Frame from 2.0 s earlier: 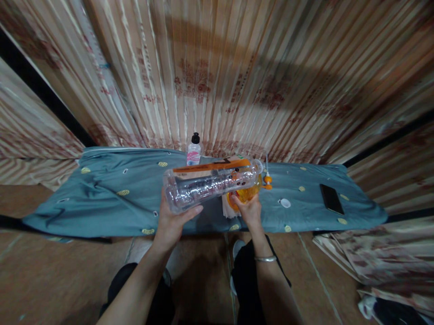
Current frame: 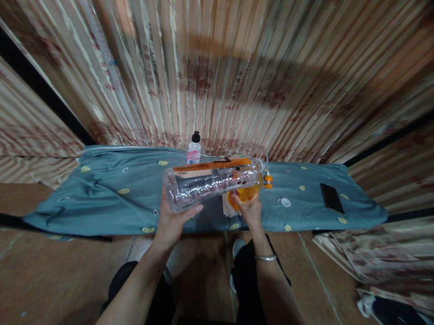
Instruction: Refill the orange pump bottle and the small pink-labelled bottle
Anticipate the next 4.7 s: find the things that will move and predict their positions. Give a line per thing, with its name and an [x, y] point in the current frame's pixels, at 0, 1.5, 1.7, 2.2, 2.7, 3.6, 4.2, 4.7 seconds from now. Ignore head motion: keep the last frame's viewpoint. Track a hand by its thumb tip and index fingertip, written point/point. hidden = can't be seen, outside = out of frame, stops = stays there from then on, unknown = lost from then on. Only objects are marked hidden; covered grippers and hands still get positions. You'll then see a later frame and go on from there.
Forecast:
left hand: [203, 204]/[178, 176] [203, 204]/[178, 178] [203, 204]/[178, 177] [203, 204]/[177, 175] [203, 204]/[178, 177] [203, 201]/[189, 176] [206, 204]/[189, 179] [206, 210]/[191, 191]

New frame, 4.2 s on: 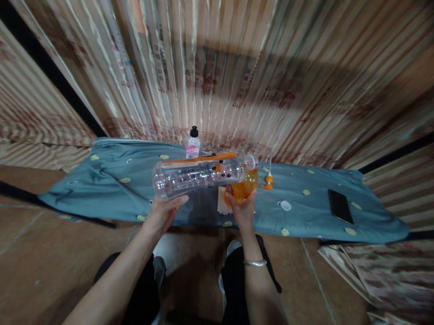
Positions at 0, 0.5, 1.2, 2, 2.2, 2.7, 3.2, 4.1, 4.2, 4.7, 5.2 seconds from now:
left hand: [192, 195]/[181, 171] [192, 201]/[180, 182] [193, 196]/[181, 175] [186, 199]/[182, 189] [184, 199]/[183, 185] [186, 200]/[182, 181] [184, 202]/[180, 181] [189, 205]/[178, 180] [189, 205]/[179, 180] [187, 201]/[178, 178] [187, 201]/[178, 177]
right hand: [227, 192]/[250, 182] [230, 190]/[242, 187] [231, 193]/[243, 186] [230, 191]/[242, 187] [230, 191]/[242, 188] [229, 190]/[242, 186] [228, 191]/[244, 185] [227, 192]/[245, 185] [227, 193]/[244, 185] [227, 193]/[246, 183] [227, 192]/[241, 187]

